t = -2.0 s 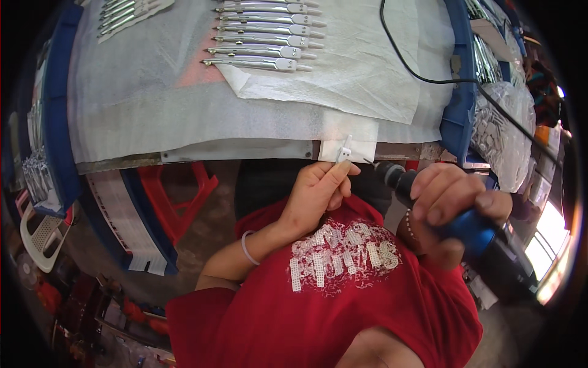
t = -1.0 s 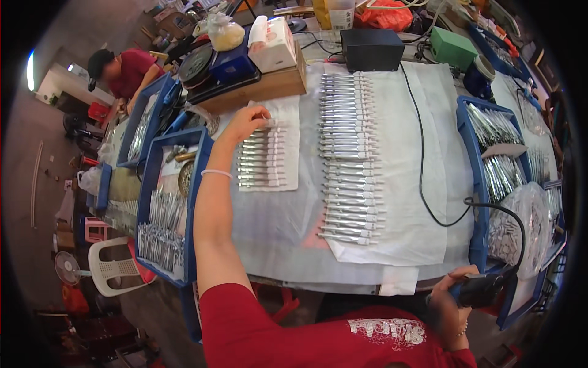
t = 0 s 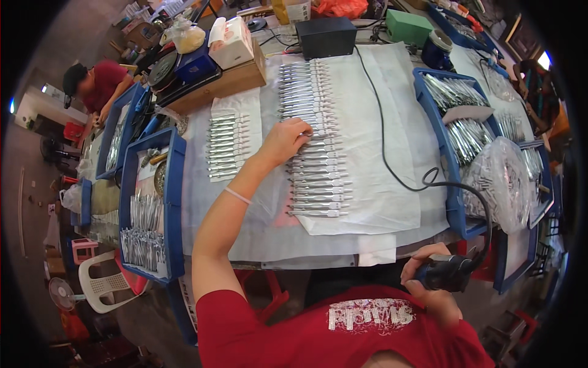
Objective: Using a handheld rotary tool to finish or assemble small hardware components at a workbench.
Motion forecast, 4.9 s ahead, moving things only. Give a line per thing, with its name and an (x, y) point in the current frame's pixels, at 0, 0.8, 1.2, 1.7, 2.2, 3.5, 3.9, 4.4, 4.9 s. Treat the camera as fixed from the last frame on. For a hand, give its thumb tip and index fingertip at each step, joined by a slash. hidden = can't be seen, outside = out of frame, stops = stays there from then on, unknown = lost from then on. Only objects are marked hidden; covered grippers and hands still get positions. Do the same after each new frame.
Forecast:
blue and black corded electric screwdriver: (441, 273) (451, 292) (445, 281) (406, 252) (428, 278) (390, 286) (393, 290) stops
silver drawing compass with white head: (315, 134) (309, 135) (370, 275) (375, 271) (381, 270) stops
left hand: (308, 138)/(310, 133) (307, 146)/(308, 139) (367, 274)/(379, 278) (368, 264)/(380, 274) (378, 269)/(387, 275) stops
right hand: (405, 285)/(418, 255) (414, 304)/(430, 275) (408, 296)/(421, 262) (383, 267)/(387, 248) (418, 309)/(436, 263) (377, 304)/(391, 287) (380, 308)/(395, 288) (383, 312)/(398, 285) (380, 306)/(393, 289)

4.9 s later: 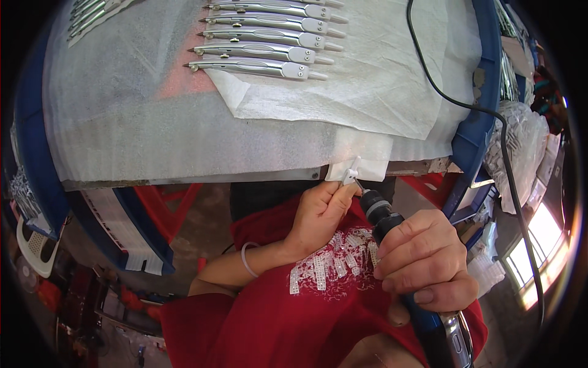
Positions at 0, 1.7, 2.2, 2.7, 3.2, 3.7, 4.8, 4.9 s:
blue and black corded electric screwdriver: (419, 287) (420, 298) (426, 294) (424, 288) (457, 296) (419, 162) (460, 211) (457, 211)
silver drawing compass with white head: (348, 180) (348, 178) (346, 179) (347, 181) (351, 176) (294, 218) hidden hidden
left hand: (350, 188)/(358, 196) (352, 186)/(356, 198) (351, 187)/(358, 194) (350, 187)/(358, 194) (349, 181)/(362, 187) (280, 229)/(300, 190) unknown
right hand: (385, 314)/(417, 295) (382, 321)/(427, 302) (389, 317)/(435, 296) (389, 315)/(432, 293) (409, 292)/(466, 268) (385, 182)/(395, 156) (416, 217)/(441, 177) (415, 219)/(441, 180)

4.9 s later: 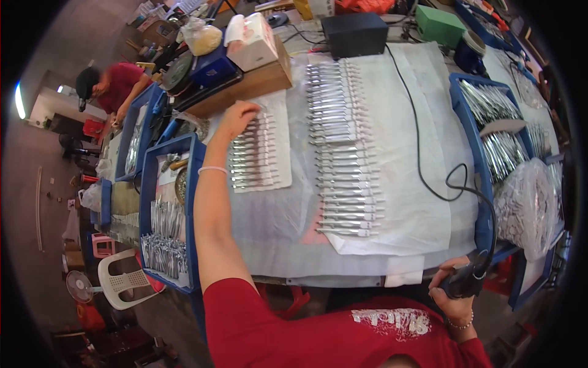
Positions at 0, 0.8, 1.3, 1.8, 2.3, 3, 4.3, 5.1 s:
blue and black corded electric screwdriver: (461, 281) (459, 309) (455, 319) (463, 315) (450, 295) (427, 277) (420, 320) (414, 316)
silver drawing compass with white head: (338, 139) (346, 134) (343, 139) (374, 268) (399, 295) (399, 284) (403, 286) (403, 286)
left hand: (253, 115)/(257, 109) (340, 139)/(340, 131) (335, 139)/(337, 133) (367, 274)/(376, 266) (398, 288)/(407, 300) (397, 284)/(406, 293) (402, 288)/(411, 293) (404, 289)/(408, 297)
right hand: (431, 293)/(446, 266) (427, 320)/(442, 296) (421, 326)/(435, 301) (430, 324)/(448, 293) (417, 305)/(430, 279) (407, 293)/(413, 273) (403, 340)/(421, 323) (399, 332)/(414, 318)

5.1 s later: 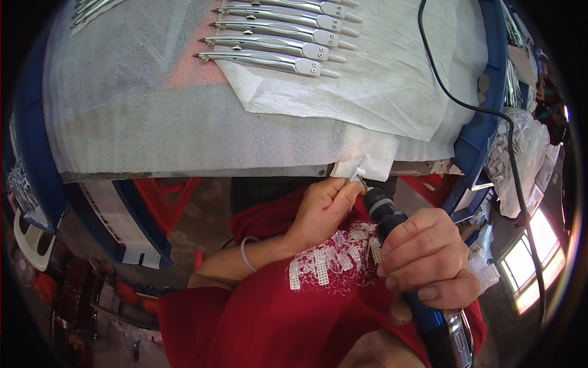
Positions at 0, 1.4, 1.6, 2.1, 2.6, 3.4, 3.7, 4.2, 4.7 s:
blue and black corded electric screwdriver: (423, 285) (431, 279) (434, 283) (430, 285) (431, 282) (430, 282) (434, 287) (482, 295) (484, 287)
silver drawing compass with white head: (354, 178) (354, 180) (356, 179) (356, 179) (355, 179) (355, 179) (355, 179) (343, 232) hidden
left hand: (357, 186)/(361, 197) (357, 185)/(362, 195) (357, 185)/(364, 194) (356, 184)/(362, 196) (357, 186)/(363, 197) (355, 186)/(362, 195) (355, 183)/(361, 192) (329, 228)/(348, 219) unknown
right hand: (392, 308)/(425, 292) (402, 307)/(434, 286) (402, 308)/(442, 289) (402, 311)/(436, 297) (401, 311)/(429, 293) (398, 310)/(441, 289) (399, 309)/(442, 286) (460, 301)/(505, 268) (450, 286)/(490, 252)

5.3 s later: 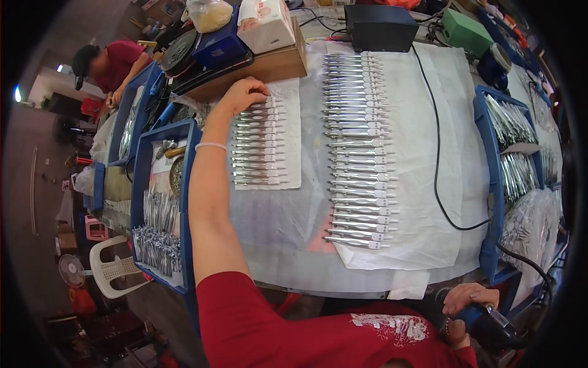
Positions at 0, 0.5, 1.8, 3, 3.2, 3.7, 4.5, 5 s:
blue and black corded electric screwdriver: (482, 319) (481, 338) (482, 353) (457, 362) (456, 358) (475, 344) (443, 310) (424, 295)
silver drawing compass with white head: (269, 95) (274, 109) (274, 109) hidden hidden hidden hidden hidden
silver drawing compass with white head: (355, 132) (355, 132) (355, 132) (353, 125) (361, 131) (351, 142) (397, 306) (399, 302)
left hand: (264, 100)/(266, 95) (304, 208)/(313, 193) outside (349, 129)/(352, 119) (353, 133)/(352, 126) (357, 136)/(356, 129) (396, 297)/(408, 306) (396, 296)/(407, 305)
right hand: (453, 328)/(477, 295) (453, 339)/(481, 315) (452, 361)/(480, 337) outside outside (452, 363)/(475, 336) (418, 318)/(426, 296) (411, 308)/(415, 287)

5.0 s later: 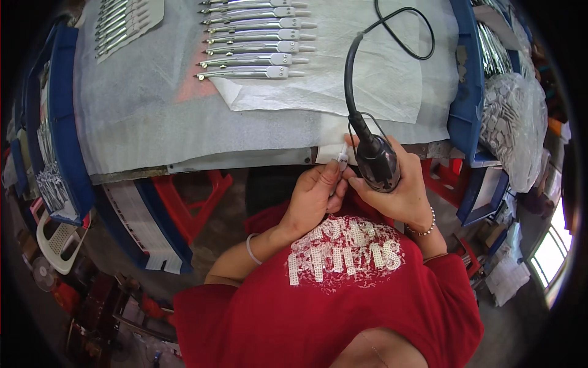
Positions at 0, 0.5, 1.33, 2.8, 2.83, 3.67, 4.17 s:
blue and black corded electric screwdriver: (376, 161) (432, 252) (400, 256) (403, 254) (403, 254) (400, 248) (398, 251)
left hand: (332, 163)/(351, 179) (347, 173)/(358, 179) stops
right hand: (358, 182)/(360, 148) (412, 297)/(465, 256) (366, 288)/(410, 266) (369, 286)/(413, 261) (369, 286)/(411, 262) (367, 280)/(400, 252) (366, 286)/(404, 259)

